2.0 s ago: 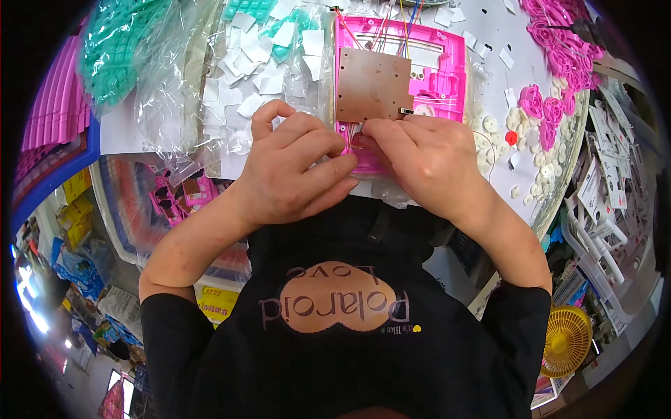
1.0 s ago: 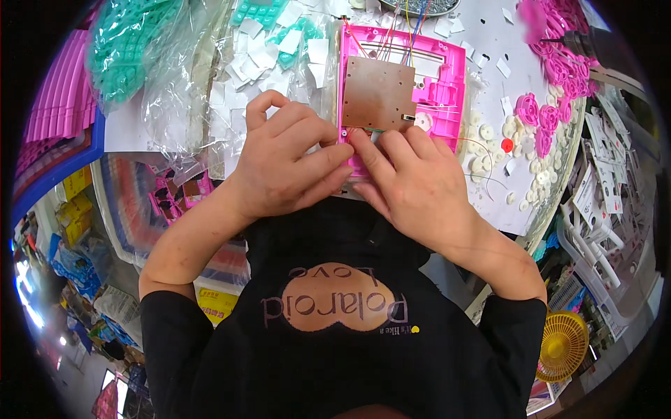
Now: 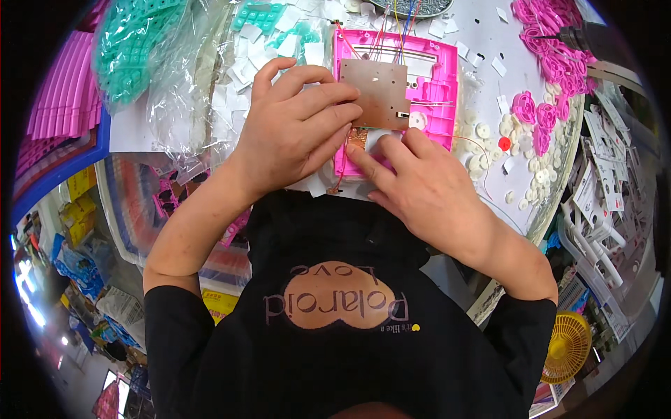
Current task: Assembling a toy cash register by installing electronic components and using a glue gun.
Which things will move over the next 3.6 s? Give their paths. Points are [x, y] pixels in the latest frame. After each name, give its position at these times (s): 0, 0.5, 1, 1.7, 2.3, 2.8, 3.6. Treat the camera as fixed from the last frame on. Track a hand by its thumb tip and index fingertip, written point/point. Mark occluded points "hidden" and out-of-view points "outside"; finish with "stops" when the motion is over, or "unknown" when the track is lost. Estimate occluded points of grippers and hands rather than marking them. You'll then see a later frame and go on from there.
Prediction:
dark electric screwdriver: [600, 40] [600, 40] [600, 40] [600, 40] [600, 40] hidden [648, 171]
left hand: [336, 125]/[355, 110] [337, 168]/[356, 144] [332, 174]/[347, 152] [335, 150]/[351, 115] [338, 164]/[354, 120] outside [407, 126]/[415, 120]
right hand: [378, 192]/[362, 148] [375, 190]/[372, 138] [380, 191]/[366, 143] [396, 179]/[386, 140] [402, 137]/[388, 93] unknown

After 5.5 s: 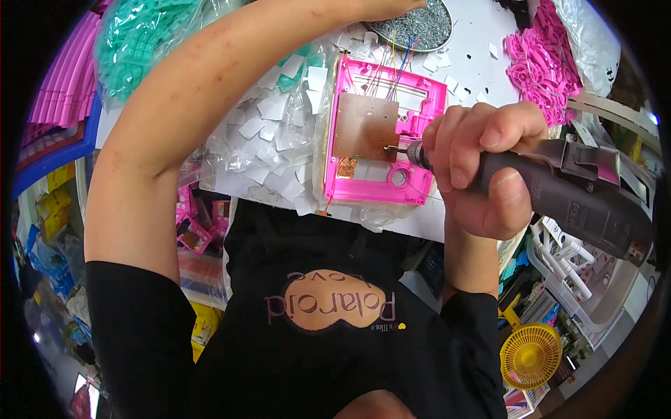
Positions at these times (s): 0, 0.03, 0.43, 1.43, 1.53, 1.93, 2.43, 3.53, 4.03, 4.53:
dark electric screwdriver: [545, 189] [544, 189] [544, 190] [535, 184] [534, 182] [534, 190] [544, 232] [543, 135] [532, 219] [523, 149]
left hand: outside outside outside [334, 188]/[332, 184] [335, 183]/[332, 180] [343, 179]/[346, 173] [358, 172]/[365, 167] [348, 157]/[353, 151] [352, 155]/[362, 151] [392, 10]/[392, 9]
right hand: [509, 183]/[487, 125] [508, 184]/[487, 126] [502, 184]/[490, 125] [478, 167]/[469, 119] [470, 163]/[462, 123] [460, 191]/[460, 143] [542, 291]/[537, 208] [498, 155]/[479, 97] [534, 283]/[517, 185] [471, 141]/[437, 86]

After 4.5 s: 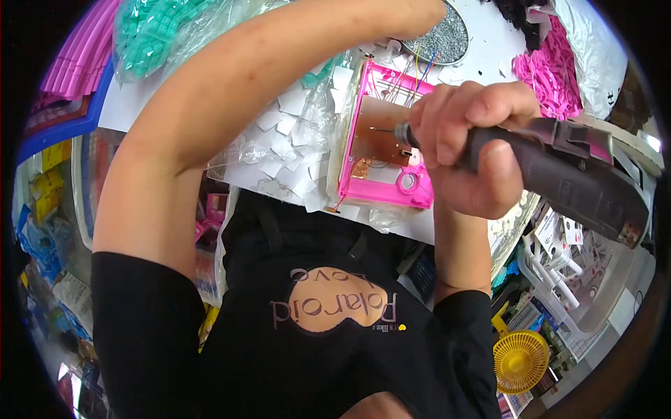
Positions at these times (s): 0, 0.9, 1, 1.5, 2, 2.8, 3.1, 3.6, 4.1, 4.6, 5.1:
dark electric screwdriver: [540, 168] [545, 175] [543, 207] [550, 165] [540, 198] [535, 136] [546, 162] [607, 204] [530, 212] [517, 222] [524, 243]
left hand: [411, 19]/[411, 18] [349, 123]/[356, 112] [353, 144]/[359, 137] [421, 26]/[409, 19] [421, 18]/[429, 14] [537, 177]/[608, 123] [543, 180]/[616, 152] [527, 121]/[581, 32] [338, 153]/[359, 141] [337, 157]/[362, 146] [368, 168]/[373, 162]
right hand: [498, 156]/[472, 104] [515, 175]/[484, 105] [541, 244]/[520, 157] [499, 138]/[498, 107] [468, 164]/[481, 135] [487, 134]/[488, 114] [507, 132]/[506, 112] [547, 157]/[543, 127] [464, 192]/[458, 146] [445, 189]/[443, 152] [501, 257]/[499, 193]

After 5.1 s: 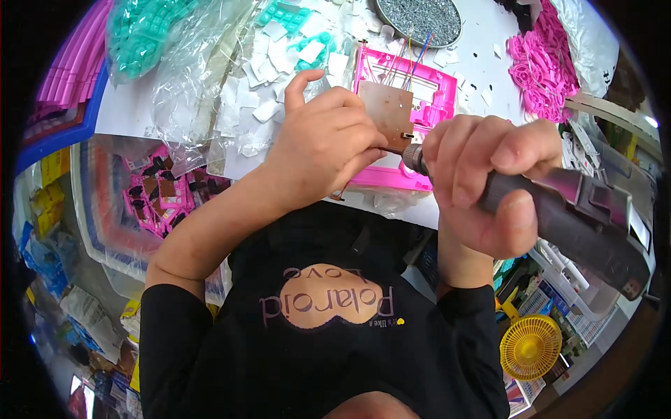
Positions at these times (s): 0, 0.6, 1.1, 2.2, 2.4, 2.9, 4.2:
dark electric screwdriver: [540, 209] [549, 233] [533, 201] [582, 195] [583, 156] [600, 79] [600, 79]
metal battery contact on red wire: [337, 198] [337, 198] [337, 198] [337, 198] [333, 198] [363, 205] [424, 189]
left hand: [372, 152]/[377, 146] [370, 157]/[375, 151] [355, 166]/[373, 132] [338, 177]/[337, 150] [328, 203]/[318, 196] [354, 209]/[350, 208] [377, 195]/[407, 186]
right hand: [519, 223]/[511, 157] [547, 271]/[545, 198] [472, 184]/[481, 140] [597, 219]/[593, 158] [605, 164]/[601, 102] [418, 173]/[420, 150] [418, 194]/[416, 185]

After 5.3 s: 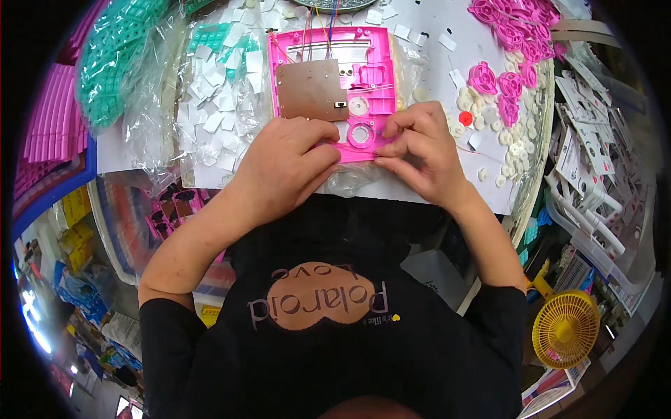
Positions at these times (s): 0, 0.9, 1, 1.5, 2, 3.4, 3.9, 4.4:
bunch of thin coloured wires: [319, 35] [319, 35] [319, 35] [327, 35] [301, 40] hidden hidden hidden
left hand: [328, 169]/[335, 155] [347, 193]/[381, 161] [348, 192]/[381, 160] [320, 181]/[335, 130] [304, 30]/[297, 24] [346, 72]/[340, 70] [340, 64]/[333, 60] [339, 67]/[334, 55]
right hand: [381, 161]/[392, 152] [397, 159]/[395, 149] [395, 155]/[394, 146] [337, 50]/[354, 48] [308, 87]/[300, 75] [367, 99]/[379, 99] [368, 97]/[372, 84] [374, 87]/[375, 83]

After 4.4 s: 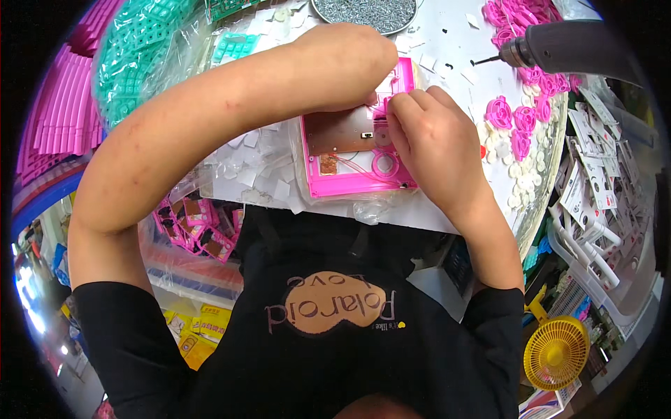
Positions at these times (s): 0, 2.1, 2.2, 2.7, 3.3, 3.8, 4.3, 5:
metal battery contact on red wire: [302, 57] [302, 57] [302, 57] [316, 62] [343, 92] [347, 92] [348, 111] [335, 89]
left hand: [363, 94]/[359, 82] [252, 15]/[247, 8] [274, 49]/[272, 35] [315, 66]/[302, 61] [336, 104]/[329, 92] [336, 104]/[329, 98] [337, 115]/[328, 108] [324, 96]/[315, 93]
right hand: [397, 119]/[399, 115] [389, 148]/[380, 107] [394, 149]/[379, 105] [391, 150]/[381, 111] [357, 103]/[355, 89] [370, 128]/[363, 86] [370, 79]/[347, 28] outside

